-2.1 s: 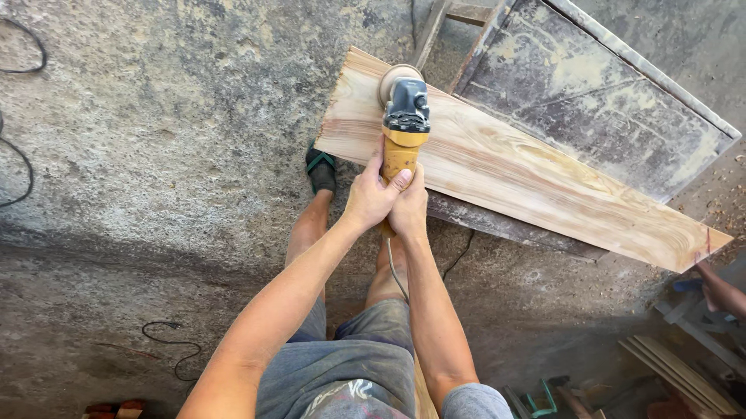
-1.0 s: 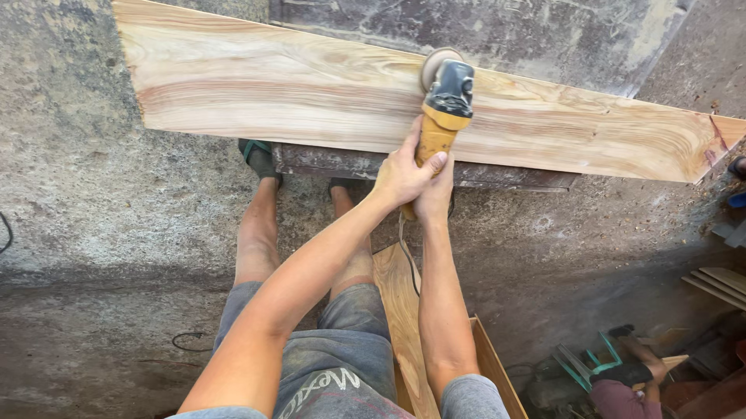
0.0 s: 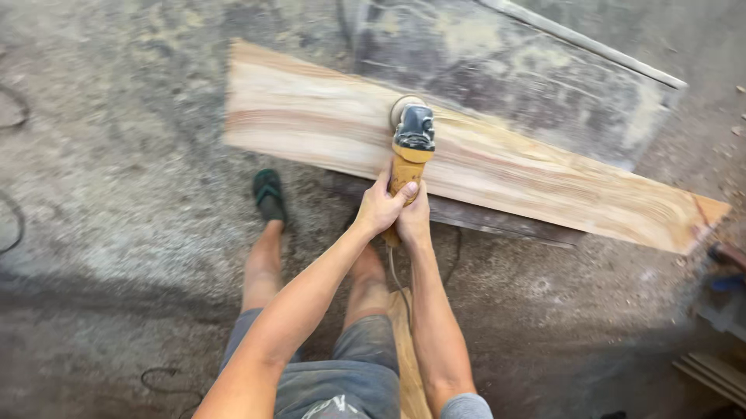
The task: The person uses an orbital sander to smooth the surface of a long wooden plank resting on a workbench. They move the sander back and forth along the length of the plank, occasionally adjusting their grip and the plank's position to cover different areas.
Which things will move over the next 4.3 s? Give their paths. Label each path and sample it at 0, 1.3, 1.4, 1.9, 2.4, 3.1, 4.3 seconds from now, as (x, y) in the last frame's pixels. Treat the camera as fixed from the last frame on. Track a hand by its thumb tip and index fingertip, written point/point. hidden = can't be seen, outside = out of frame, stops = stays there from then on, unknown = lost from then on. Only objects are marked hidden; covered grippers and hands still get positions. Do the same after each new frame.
yellow and black disc sander: (410, 155) (292, 130) (322, 138) (295, 128) (448, 171) (345, 145) (330, 163)
left hand: (416, 183)/(390, 156) (293, 160)/(284, 139) (318, 170)/(304, 143) (305, 159)/(296, 139) (451, 198)/(425, 165) (347, 173)/(327, 145) (341, 193)/(329, 168)
right hand: (394, 185)/(403, 176) (281, 170)/(298, 156) (299, 171)/(314, 161) (284, 169)/(309, 151) (428, 197)/(437, 192) (329, 181)/(346, 170) (323, 200)/(344, 183)

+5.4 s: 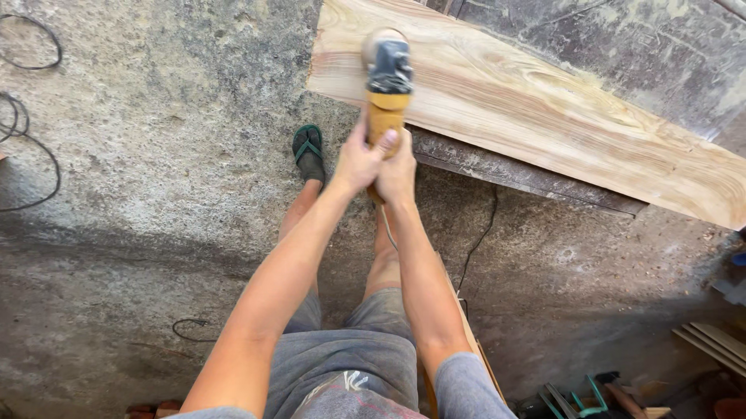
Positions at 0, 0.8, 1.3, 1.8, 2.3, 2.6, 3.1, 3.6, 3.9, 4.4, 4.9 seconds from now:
yellow and black disc sander: (388, 101) (529, 159) (487, 167) (343, 110) (405, 146) (382, 134) (526, 185) (515, 178) (537, 185) (455, 153) (324, 128)
left hand: (396, 135)/(372, 107) (529, 187)/(501, 150) (488, 195)/(460, 158) (353, 141)/(330, 114) (401, 174)/(380, 142) (394, 167)/(376, 138) (532, 213)/(502, 177) (532, 208)/(501, 174) (538, 210)/(514, 176) (456, 183)/(431, 150) (336, 156)/(319, 131)
right hand: (372, 144)/(388, 132) (501, 182)/(507, 177) (462, 189)/(470, 180) (331, 149)/(350, 134) (379, 174)/(390, 166) (372, 173)/(391, 157) (501, 208)/(509, 202) (494, 207)/(506, 199) (513, 205)/(517, 196) (430, 183)/(440, 171) (322, 168)/(339, 150)

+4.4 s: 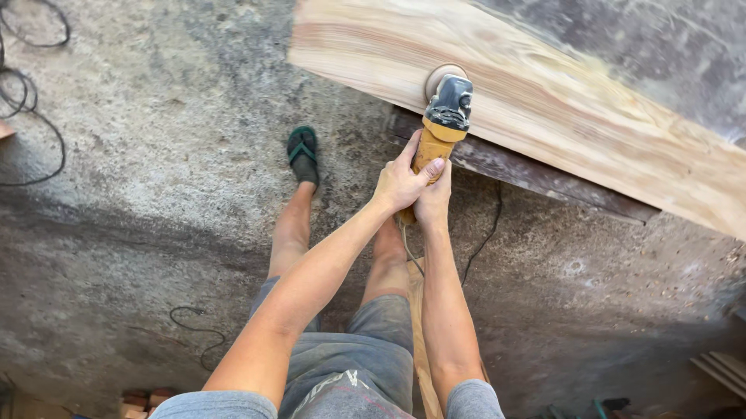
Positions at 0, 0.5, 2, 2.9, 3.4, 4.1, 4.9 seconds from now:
yellow and black disc sander: (443, 130) (298, 98) (292, 107) (432, 165) (533, 196) (569, 207) (356, 106)
left hand: (443, 163)/(418, 128) (306, 127)/(294, 103) (310, 139)/(303, 117) (450, 198)/(430, 169) (530, 223)/(504, 185) (568, 232)/(545, 194) (367, 136)/(351, 114)
right hand: (415, 164)/(427, 151) (295, 143)/(316, 125) (293, 151)/(317, 130) (422, 197)/(438, 184) (501, 215)/(511, 209) (540, 222)/(544, 217) (347, 148)/(367, 129)

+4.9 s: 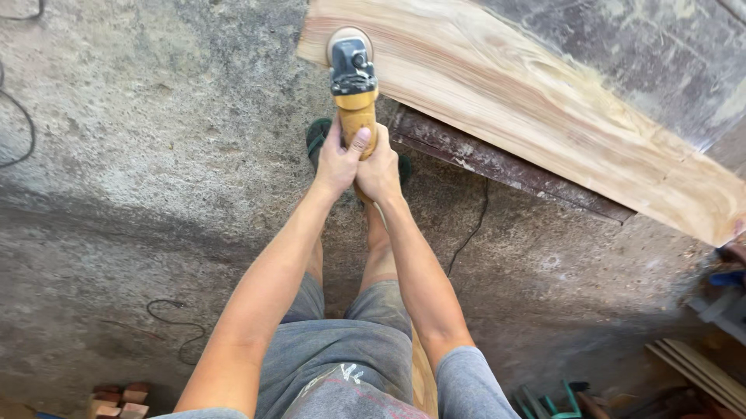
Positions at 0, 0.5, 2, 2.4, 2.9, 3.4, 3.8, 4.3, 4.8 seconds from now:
yellow and black disc sander: (356, 99) (369, 103) (545, 203) (578, 213) (610, 217) (544, 163) (404, 96) (432, 110) (593, 197)
left hand: (368, 131)/(349, 107) (374, 135)/(350, 108) (559, 233)/(537, 201) (587, 241)/(567, 208) (616, 241)/(590, 204) (551, 192)/(516, 159) (421, 131)/(394, 107) (450, 147)/(426, 117) (597, 223)/(565, 187)
right hand: (346, 144)/(367, 124) (349, 145)/(365, 129) (525, 230)/(537, 219) (553, 234)/(562, 227) (586, 231)/(586, 226) (518, 192)/(527, 181) (402, 141)/(418, 119) (422, 155)/(439, 136) (571, 216)/(576, 211)

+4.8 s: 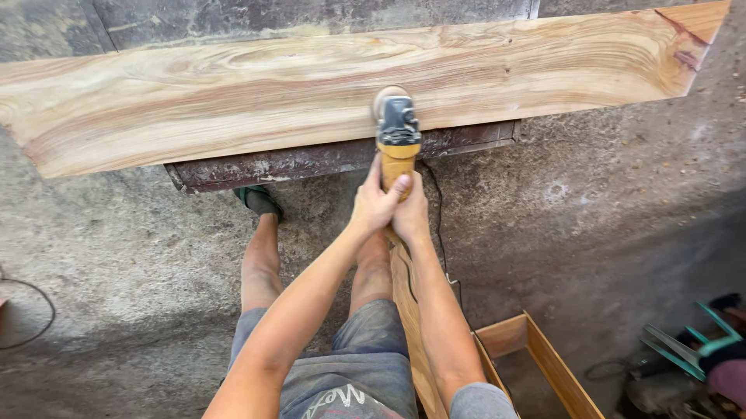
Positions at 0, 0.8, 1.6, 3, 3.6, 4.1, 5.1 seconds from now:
yellow and black disc sander: (399, 151) (465, 157) (474, 153) (184, 180) (102, 182) (132, 169) (416, 130)
left hand: (404, 179)/(376, 153) (469, 187)/(440, 159) (494, 184)/(460, 157) (204, 201)/(188, 182) (118, 204)/(124, 188) (157, 195)/(157, 175) (441, 161)/(409, 136)
right hand: (381, 184)/(396, 173) (444, 191)/(457, 180) (464, 187)/(473, 175) (206, 214)/(219, 188) (124, 225)/(137, 190) (154, 213)/(173, 180) (414, 174)/(427, 156)

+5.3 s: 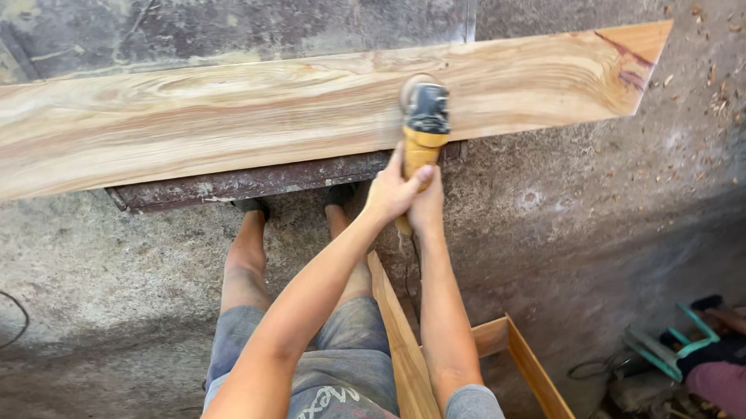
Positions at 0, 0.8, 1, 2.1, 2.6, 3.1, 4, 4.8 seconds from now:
yellow and black disc sander: (424, 140) (149, 153) (62, 155) (290, 133) (409, 123) (261, 122) (404, 111) (498, 168)
left hand: (427, 167)/(397, 138) (167, 179)/(163, 157) (79, 179)/(89, 161) (305, 163)/(288, 140) (417, 153)/(384, 127) (293, 153)/(281, 138) (421, 143)/(392, 121) (346, 159)/(369, 71)
right hand: (404, 169)/(411, 163) (162, 197)/(177, 169) (82, 204)/(97, 172) (289, 176)/(308, 153) (388, 161)/(407, 148) (284, 169)/(302, 143) (399, 152)/(413, 138) (467, 198)/(482, 182)

